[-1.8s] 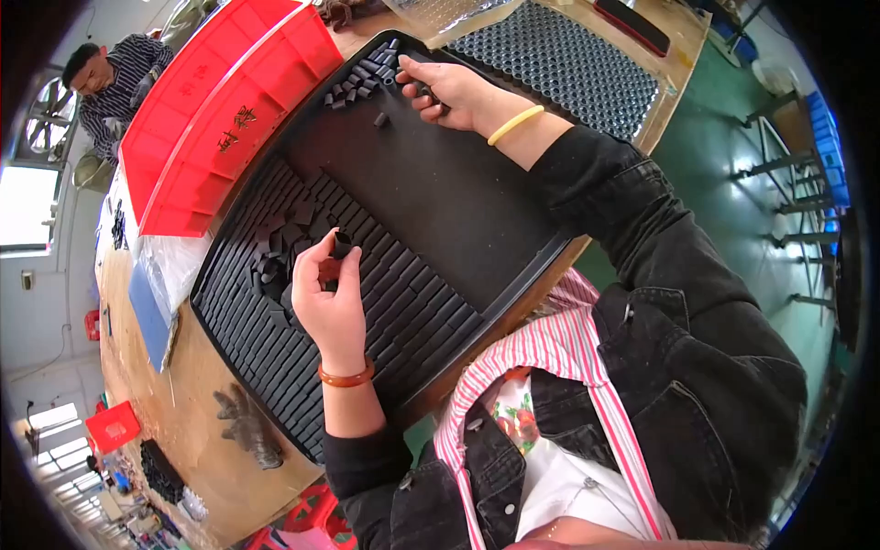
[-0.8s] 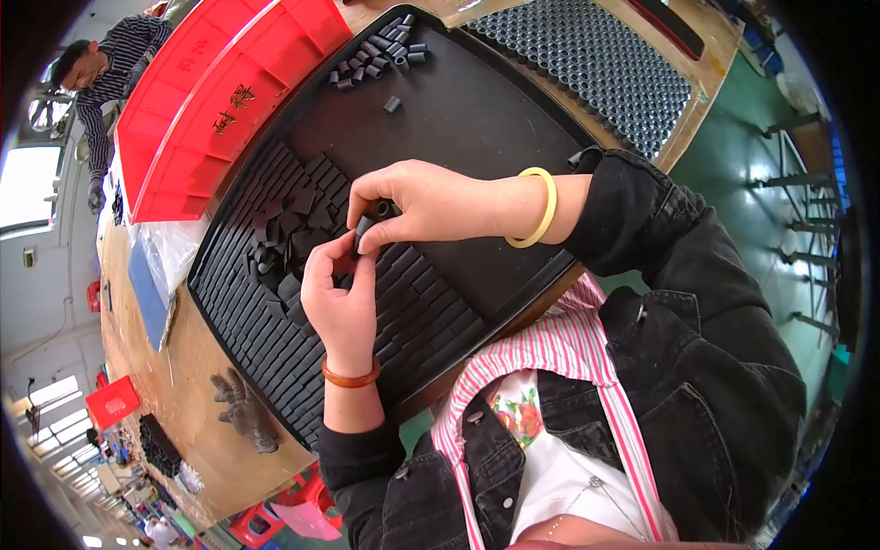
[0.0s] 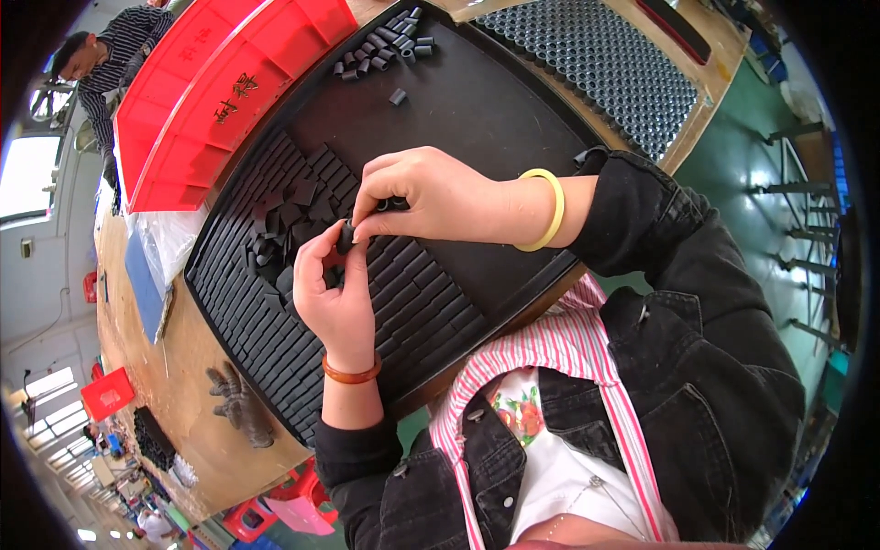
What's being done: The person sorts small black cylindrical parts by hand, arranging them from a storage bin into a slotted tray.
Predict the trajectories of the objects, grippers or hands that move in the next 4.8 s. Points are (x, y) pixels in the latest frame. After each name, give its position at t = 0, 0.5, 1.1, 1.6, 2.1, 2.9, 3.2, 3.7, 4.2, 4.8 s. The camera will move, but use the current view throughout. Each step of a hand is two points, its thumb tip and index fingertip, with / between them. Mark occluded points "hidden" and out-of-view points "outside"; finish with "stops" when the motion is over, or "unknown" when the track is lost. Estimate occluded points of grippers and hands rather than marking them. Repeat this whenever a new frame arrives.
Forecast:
black rubber sleeve: (345, 236) (342, 197) hidden hidden hidden hidden hidden hidden hidden hidden
black rubber sleeve: hidden hidden hidden hidden (311, 186) (339, 235) (335, 233) (327, 234) (341, 229) (348, 234)
handful of small dark cylinders: (392, 203) (392, 165) hidden hidden hidden (406, 232) (412, 215) (410, 198) (394, 204) (390, 210)
left hand: (361, 241)/(342, 226) (360, 243)/(322, 215) (383, 245)/(356, 216) (353, 242)/(333, 219) (305, 244)/(288, 229) (351, 244)/(328, 220) (335, 242)/(316, 219) (332, 242)/(322, 226) (347, 240)/(333, 222) (360, 239)/(344, 221)
right hand: (368, 235)/(370, 218) (361, 195)/(365, 186) (325, 126)/(340, 122) (315, 134)/(323, 117) (325, 194)/(314, 172) (357, 235)/(359, 236) (369, 207)/(353, 206) (383, 191)/(362, 201) (349, 185)/(345, 200) (361, 238)/(368, 217)

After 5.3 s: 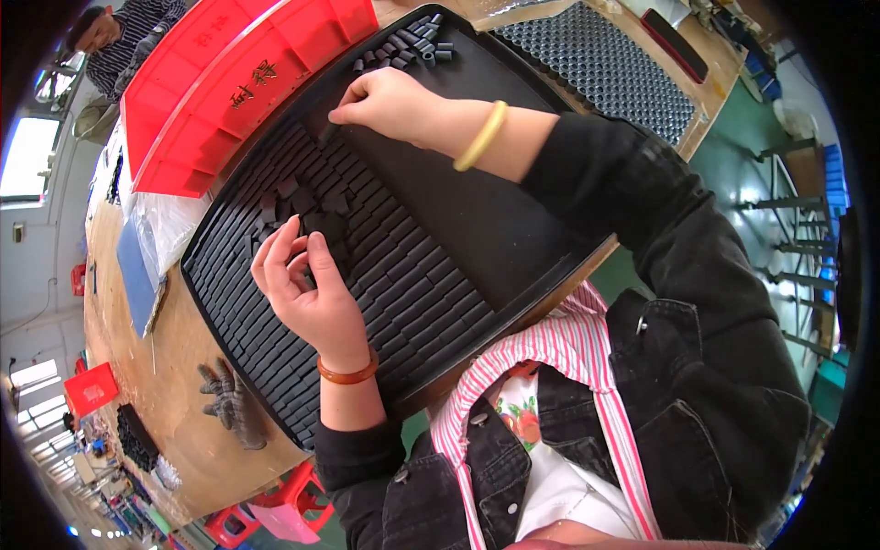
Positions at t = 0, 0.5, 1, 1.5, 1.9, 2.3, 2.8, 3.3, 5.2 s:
black rubber sleeve: hidden hidden hidden (341, 220) (372, 233) (349, 232) (350, 228) (355, 232) hidden
handful of small dark cylinders: hidden hidden hidden hidden hidden (423, 197) (400, 198) (394, 195) hidden
left hand: (315, 236)/(296, 220) (318, 237)/(303, 220) (307, 237)/(295, 221) (341, 232)/(323, 192) (374, 236)/(362, 210) (361, 235)/(342, 231) (362, 232)/(345, 228) (368, 232)/(352, 224) (352, 230)/(341, 210)
right hand: (333, 121)/(344, 120) (325, 130)/(342, 117) (348, 208)/(353, 188) (353, 218)/(361, 202) (370, 227)/(384, 221) (386, 184)/(378, 198) (367, 193)/(370, 204) (363, 219)/(373, 202) (301, 187)/(307, 174)

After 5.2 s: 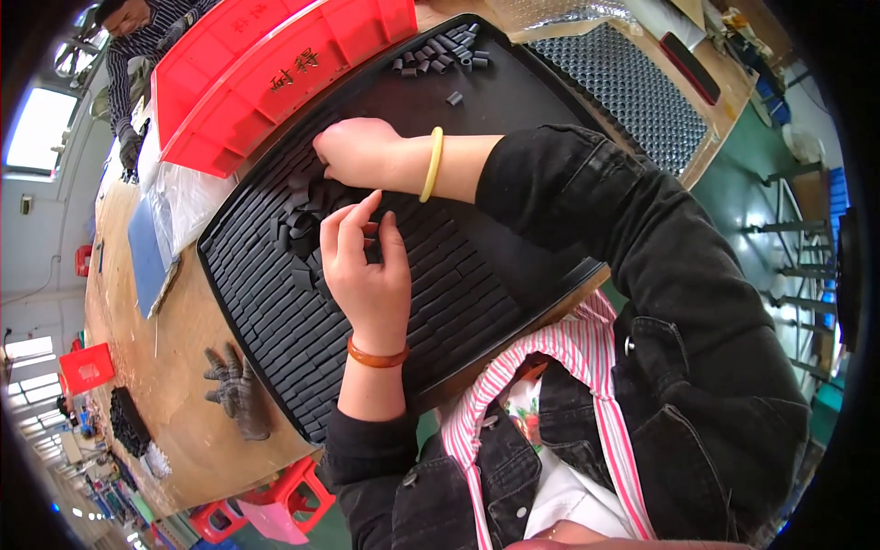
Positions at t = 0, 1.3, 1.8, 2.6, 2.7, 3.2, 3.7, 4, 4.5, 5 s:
black rubber sleeve: hidden (386, 225) (395, 220) (393, 216) (392, 216) (373, 122) hidden hidden hidden hidden
handful of small dark cylinders: hidden (467, 193) (413, 175) (433, 192) (432, 198) hidden hidden hidden hidden hidden
left hand: (385, 217)/(376, 197) (400, 229)/(387, 210) (397, 229)/(385, 213) (403, 224)/(388, 203) (401, 224)/(385, 203) (408, 225)/(392, 199) (423, 227)/(417, 206) (399, 224)/(390, 201) (298, 234)/(272, 220) (374, 218)/(350, 191)
right hand: (329, 177)/(336, 165) (431, 195)/(418, 194) (412, 168)/(393, 181) (409, 214)/(413, 193) (409, 220)/(415, 204) (378, 116)/(389, 117) (346, 111)/(370, 102) (335, 108)/(347, 98) (337, 201)/(346, 179) (376, 197)/(374, 200)

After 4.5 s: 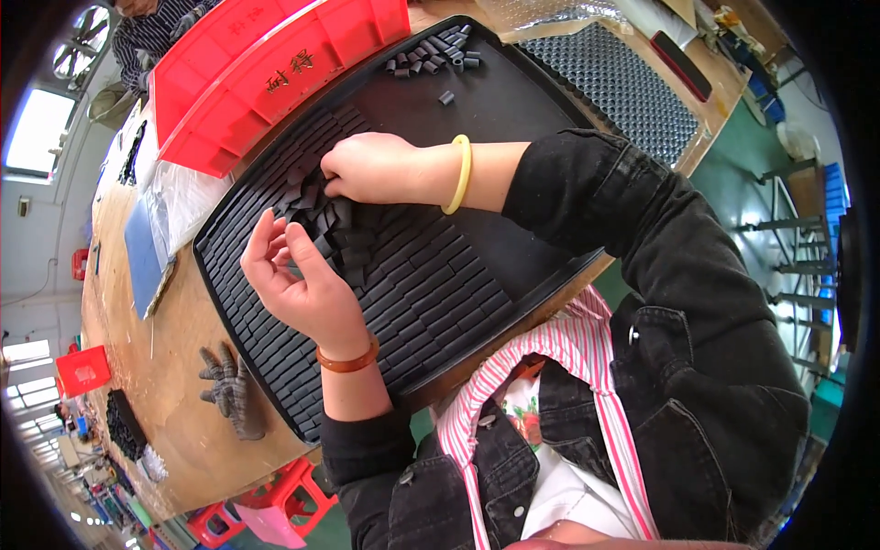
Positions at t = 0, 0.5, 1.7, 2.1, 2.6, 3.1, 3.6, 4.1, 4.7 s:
black rubber sleeve: hidden (357, 211) (358, 223) (352, 168) (338, 100) hidden hidden hidden hidden
handful of small dark cylinders: hidden hidden (396, 190) hidden hidden hidden hidden hidden (450, 183)
left hand: (292, 228)/(267, 214) (368, 214)/(344, 186) (377, 216)/(362, 203) (369, 213)/(346, 194) (379, 215)/(369, 199) (376, 217)/(367, 199) (317, 221)/(296, 207) (387, 219)/(375, 188) (384, 214)/(366, 200)
right hand: (332, 199)/(341, 177) (369, 192)/(368, 196) (365, 215)/(378, 199) (360, 155)/(369, 158) (338, 90)/(351, 87) (337, 100)/(355, 92) (345, 193)/(343, 176) (387, 210)/(391, 205) (398, 144)/(401, 169)

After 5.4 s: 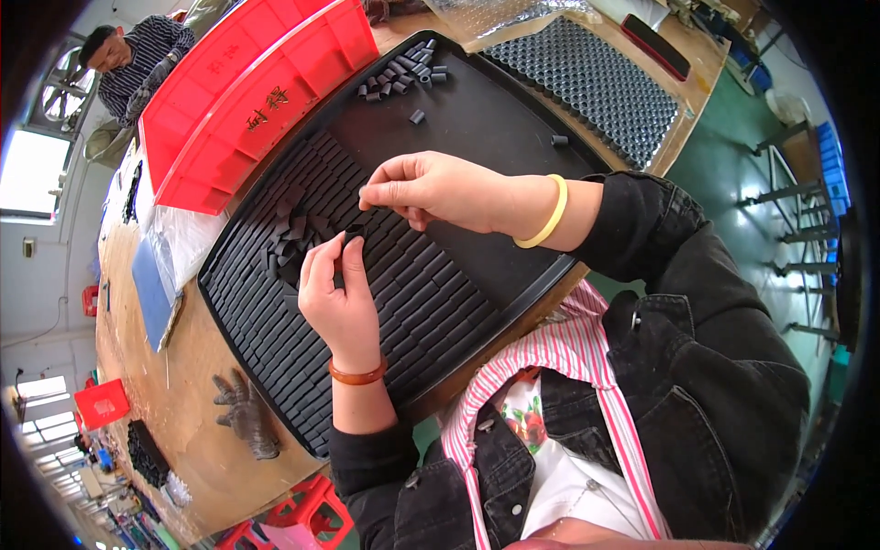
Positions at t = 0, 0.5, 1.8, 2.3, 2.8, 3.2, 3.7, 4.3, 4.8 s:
black rubber sleeve: (352, 239) (356, 235) (315, 125) hidden hidden hidden hidden hidden hidden
left hand: (355, 241)/(345, 236) (362, 242)/(351, 227) (368, 244)/(350, 226) (369, 246)/(354, 226) (367, 245)/(360, 228) (360, 242)/(358, 226) (374, 241)/(372, 225) (378, 245)/(379, 230) (388, 245)/(388, 230)
right hand: (368, 194)/(370, 211) (366, 221)/(363, 207) (316, 120)/(326, 120) (314, 132)/(320, 127) (314, 144)/(321, 136) (336, 107)/(337, 95) (554, 153)/(551, 137) (395, 129)/(398, 80) (406, 91)/(401, 74)

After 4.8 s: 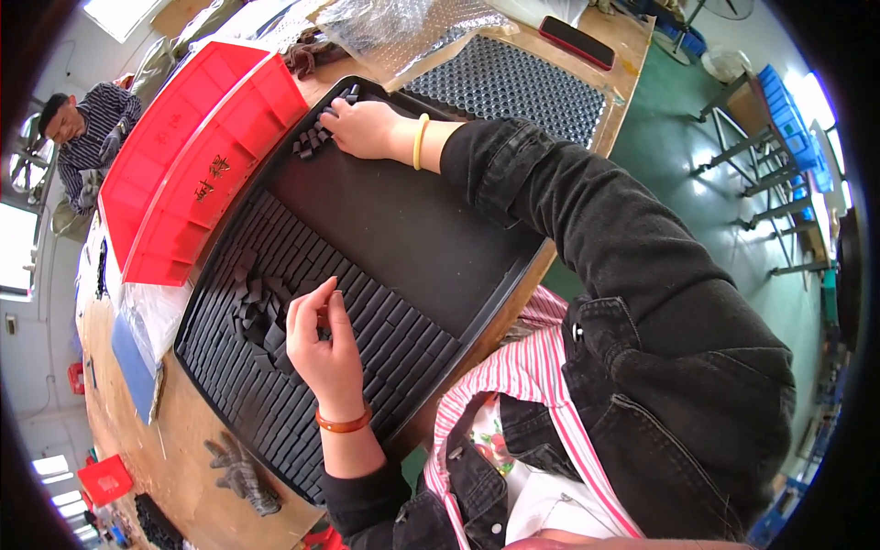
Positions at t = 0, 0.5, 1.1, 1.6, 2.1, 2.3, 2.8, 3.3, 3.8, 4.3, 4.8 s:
black rubber sleeve: hidden hidden hidden hidden (333, 270) (343, 265) (334, 270) (345, 275) (359, 270) (456, 327) (454, 331)
handful of small dark cylinders: hidden (357, 104) (402, 152) (380, 177) (379, 220) (378, 239) (370, 218) (369, 235) (391, 239) (470, 302) (463, 292)
left hand: (334, 295)/(332, 281) (335, 294)/(334, 282) (237, 324)/(230, 315) (289, 323)/(276, 309) (342, 281)/(321, 263) (358, 273)/(337, 255) (345, 277)/(326, 257) (355, 277)/(344, 263) (366, 278)/(349, 258) (335, 275)/(329, 260) (286, 326)/(282, 314)
right hand: (337, 137)/(330, 120) (349, 106)/(346, 112) (374, 139)/(361, 150) (356, 161)/(337, 175) (348, 251)/(354, 261) (355, 266)/(359, 263) (349, 235)/(347, 243) (353, 265)/(352, 244) (376, 268)/(374, 253) (471, 314)/(471, 305) (457, 311)/(451, 307)

